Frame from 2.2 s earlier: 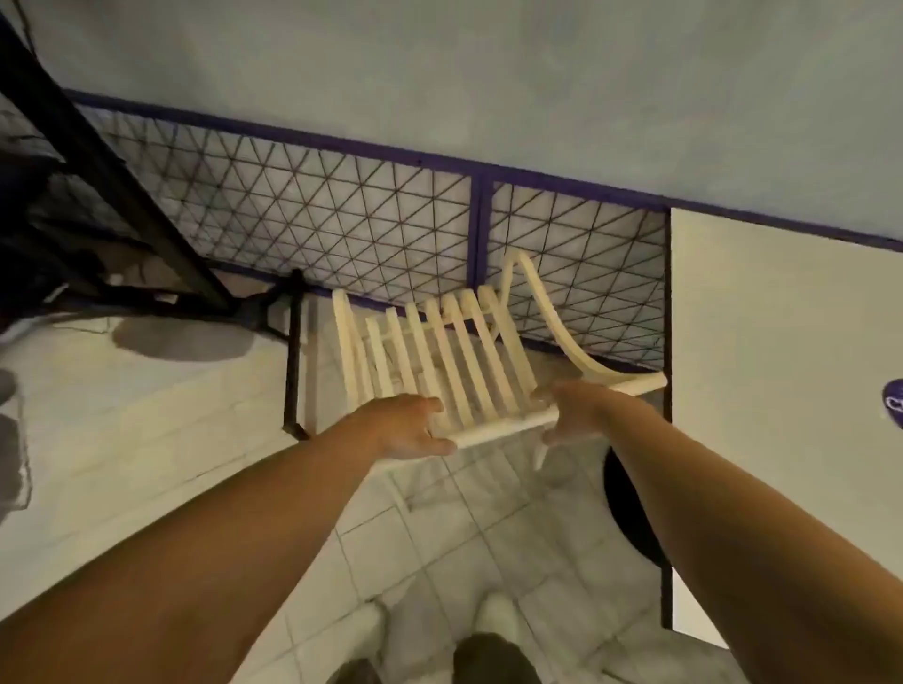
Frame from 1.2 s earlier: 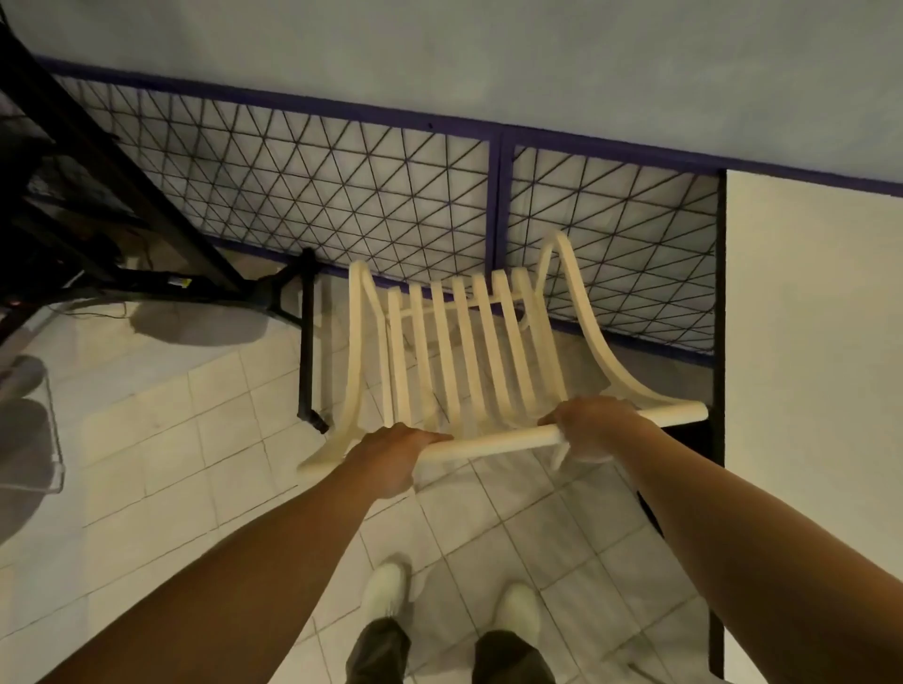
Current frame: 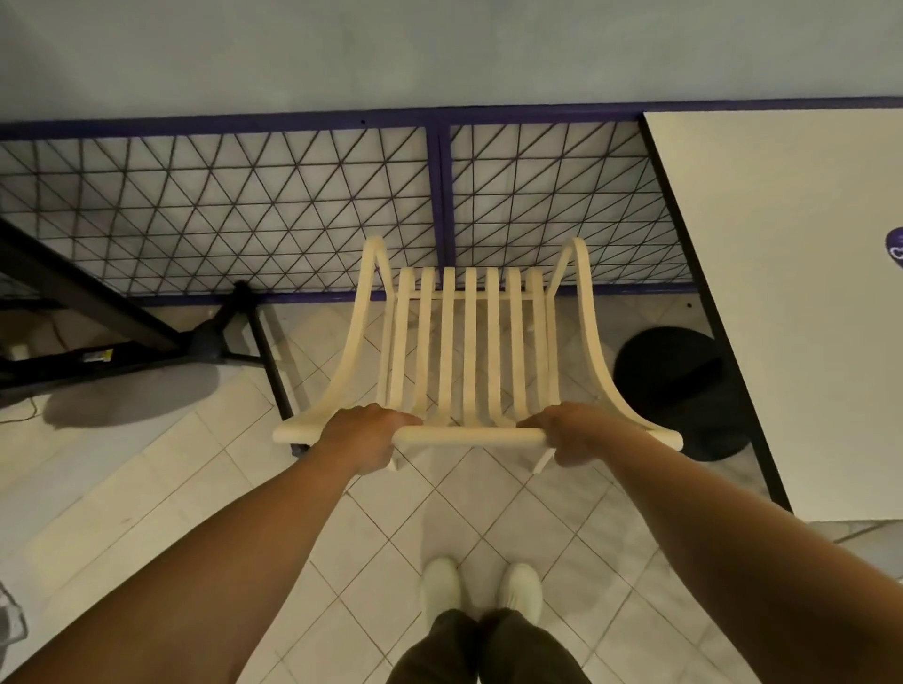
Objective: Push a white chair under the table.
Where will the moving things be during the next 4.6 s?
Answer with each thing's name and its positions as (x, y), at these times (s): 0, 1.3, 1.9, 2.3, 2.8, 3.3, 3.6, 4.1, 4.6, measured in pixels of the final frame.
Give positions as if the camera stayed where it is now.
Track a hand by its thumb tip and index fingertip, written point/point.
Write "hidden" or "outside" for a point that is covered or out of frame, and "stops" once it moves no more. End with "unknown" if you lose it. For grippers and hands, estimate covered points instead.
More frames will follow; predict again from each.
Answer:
white slatted armchair: (470, 367) (463, 375) (452, 374) (467, 375) (456, 372) (450, 373) (451, 378) (456, 387) (458, 384)
left hand: (391, 443)/(424, 415) (350, 430)/(412, 415) (343, 403)/(397, 403) (354, 423)/(401, 405) (352, 402)/(401, 401) (340, 370)/(391, 385) (347, 358)/(392, 380) (344, 388)/(388, 387) (347, 364)/(394, 382)
right hand: (559, 458)/(519, 426) (536, 475)/(501, 436) (502, 493)/(478, 445) (499, 506)/(480, 453) (505, 500)/(479, 445) (468, 505)/(451, 446) (449, 511)/(443, 450) (432, 522)/(441, 461) (445, 524)/(440, 471)

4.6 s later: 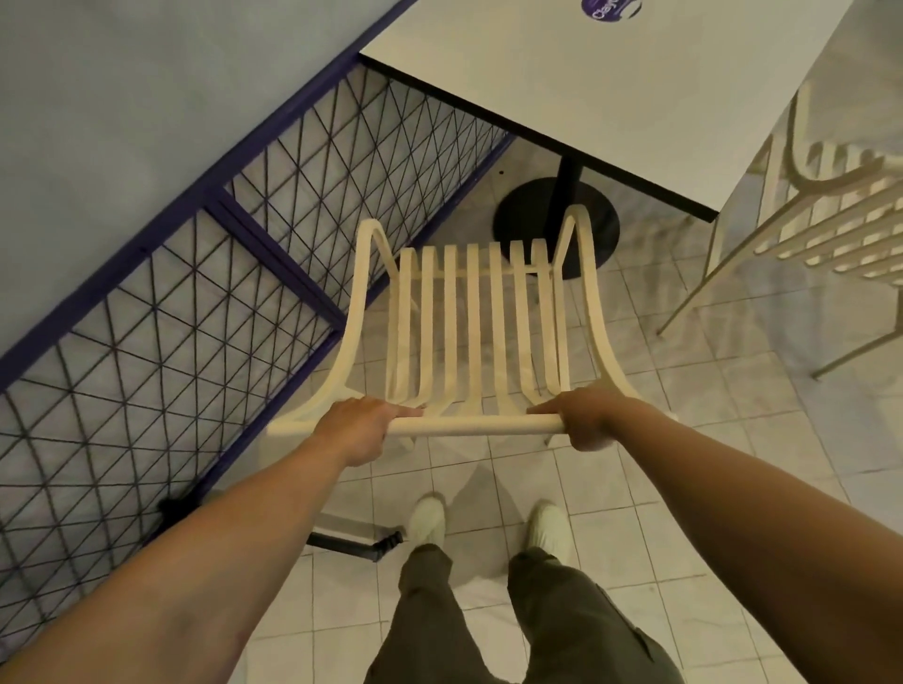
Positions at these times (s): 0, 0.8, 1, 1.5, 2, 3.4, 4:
white slatted armchair: (476, 346) (443, 335) (437, 330) (444, 331) (423, 319) (383, 307) (372, 304)
left hand: (378, 429)/(424, 401) (320, 368)/(371, 368) (315, 358)/(366, 360) (312, 367)/(367, 365) (307, 369)/(366, 360) (254, 333)/(319, 337) (245, 329)/(308, 332)
right hand: (573, 436)/(526, 414) (488, 448)/(463, 417) (478, 443)/(454, 411) (480, 451)/(456, 398) (466, 440)/(454, 395) (396, 426)/(386, 379) (379, 422)/(371, 374)

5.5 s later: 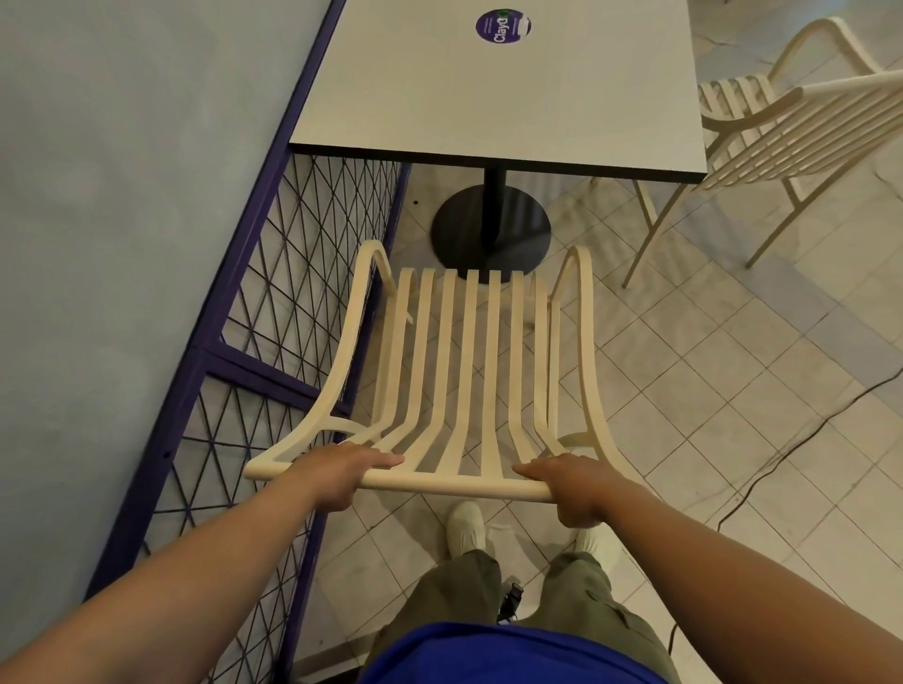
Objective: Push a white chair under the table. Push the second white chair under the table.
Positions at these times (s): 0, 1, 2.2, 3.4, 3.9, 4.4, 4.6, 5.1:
white slatted armchair: (466, 388) (465, 389) (465, 378) (452, 345) stops
left hand: (346, 486)/(406, 452) (341, 483)/(402, 450) (359, 477)/(399, 436) (620, 447)/(593, 416) (846, 438)/(796, 407) (868, 315)/(820, 302) (888, 254)/(836, 249) outside/(891, 166)
right hand: (558, 508)/(512, 461) (549, 509)/(506, 466) (543, 495)/(508, 452) (687, 441)/(677, 417) (885, 435)/(860, 413) (902, 313)/(880, 305) outside/(897, 258) outside

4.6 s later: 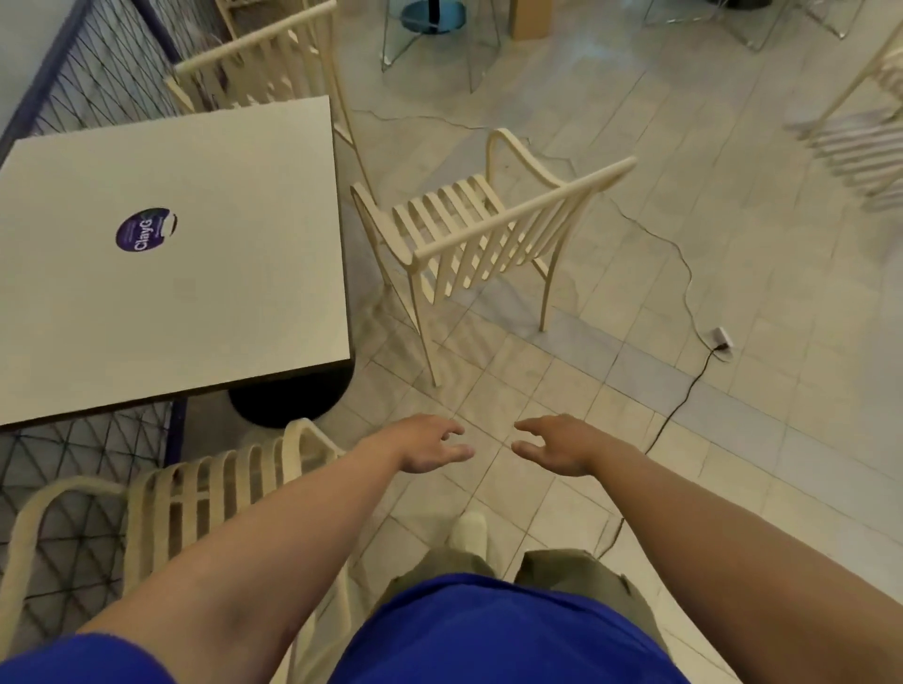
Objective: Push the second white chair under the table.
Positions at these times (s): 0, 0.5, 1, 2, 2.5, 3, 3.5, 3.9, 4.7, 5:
white slatted armchair: (473, 237) (473, 237) (473, 237) (475, 238) (477, 239) (486, 238) (493, 232) stops
left hand: (476, 449)/(461, 427) (530, 318)/(505, 314) (564, 206)/(536, 206) (486, 249)/(495, 232) (476, 247)/(494, 228) (499, 249)/(511, 226) (530, 239)/(534, 214) stops
right hand: (511, 441)/(517, 419) (563, 305)/(559, 297) (584, 193)/(567, 184) (568, 210)/(534, 214) (572, 210)/(534, 214) (587, 206)/(547, 210) (606, 186)/(566, 194) (609, 181)/(571, 189) (618, 169)/(578, 179) (619, 169)/(577, 179)

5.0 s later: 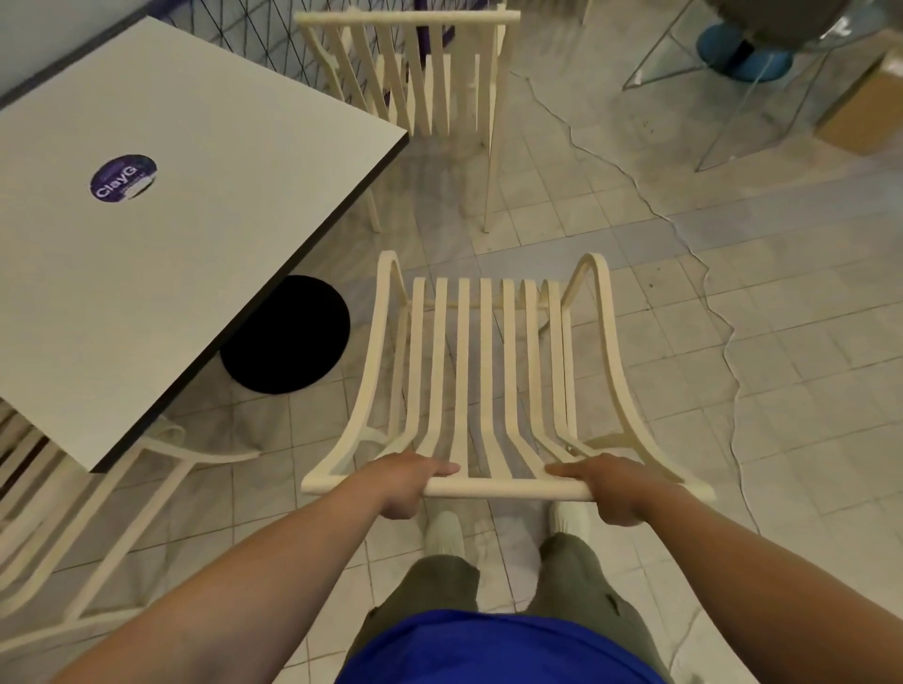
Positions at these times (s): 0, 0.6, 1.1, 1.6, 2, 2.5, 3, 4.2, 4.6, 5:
white slatted armchair: (485, 388) (497, 389) (488, 395) (481, 402) (481, 407) (497, 401) (479, 406) stops
left hand: (406, 499)/(457, 461) (407, 503)/(459, 464) (418, 522)/(462, 473) (434, 538)/(471, 481) (442, 546)/(474, 484) (472, 539)/(475, 484) (447, 544)/(475, 486) (478, 549)/(490, 486) (494, 551)/(497, 484) (502, 550)/(501, 482)
right hand: (603, 501)/(546, 458) (605, 499)/(546, 459) (609, 490)/(547, 457) (617, 471)/(550, 450) (616, 465)/(552, 447) (611, 467)/(552, 447) (610, 461)/(552, 444) (614, 430)/(555, 430) (613, 414)/(554, 420) (609, 403)/(553, 413)

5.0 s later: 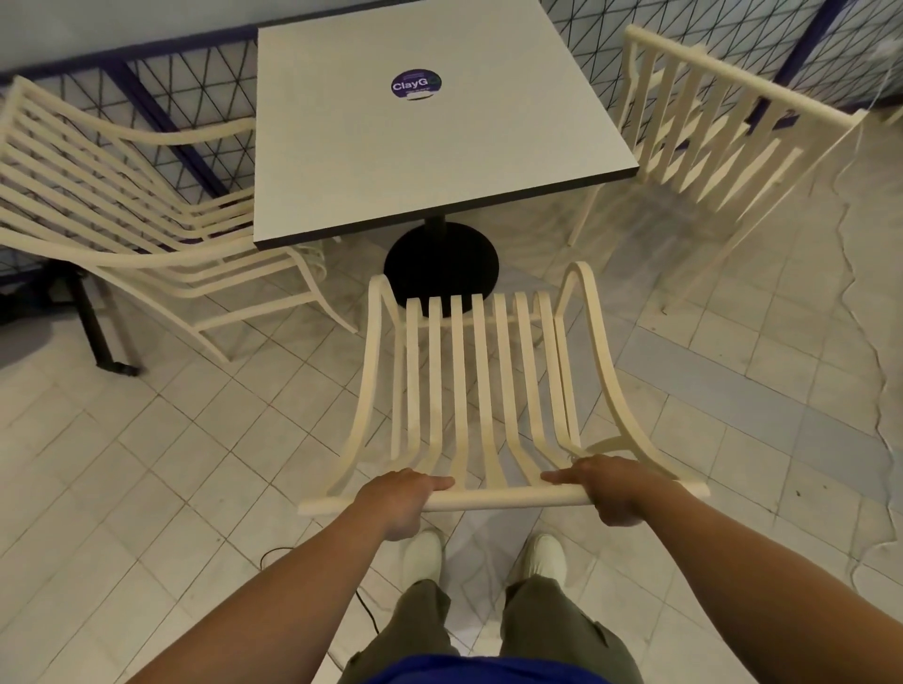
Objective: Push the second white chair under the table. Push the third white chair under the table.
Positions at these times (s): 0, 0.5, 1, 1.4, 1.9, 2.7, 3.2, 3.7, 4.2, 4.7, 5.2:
white slatted armchair: (484, 401) (485, 401) (484, 401) (488, 399) (488, 398) (487, 401) (482, 394) (482, 392) (482, 379) stops
left hand: (407, 513)/(454, 472) (411, 511)/(455, 472) (411, 513)/(454, 471) (427, 506)/(468, 464) (442, 515)/(479, 467) (437, 513)/(479, 464) (432, 501)/(472, 455) (479, 499)/(473, 457) (510, 467)/(488, 435) (571, 454)/(546, 423) (889, 507)/(821, 458)
right hand: (597, 506)/(543, 468) (598, 507)/(543, 467) (597, 501)/(541, 464) (613, 490)/(555, 458) (626, 482)/(565, 451) (635, 475)/(589, 448) (628, 465)/(580, 440) (606, 472)/(579, 439) (540, 450)/(540, 418) (609, 447)/(612, 416) outside/(890, 457)

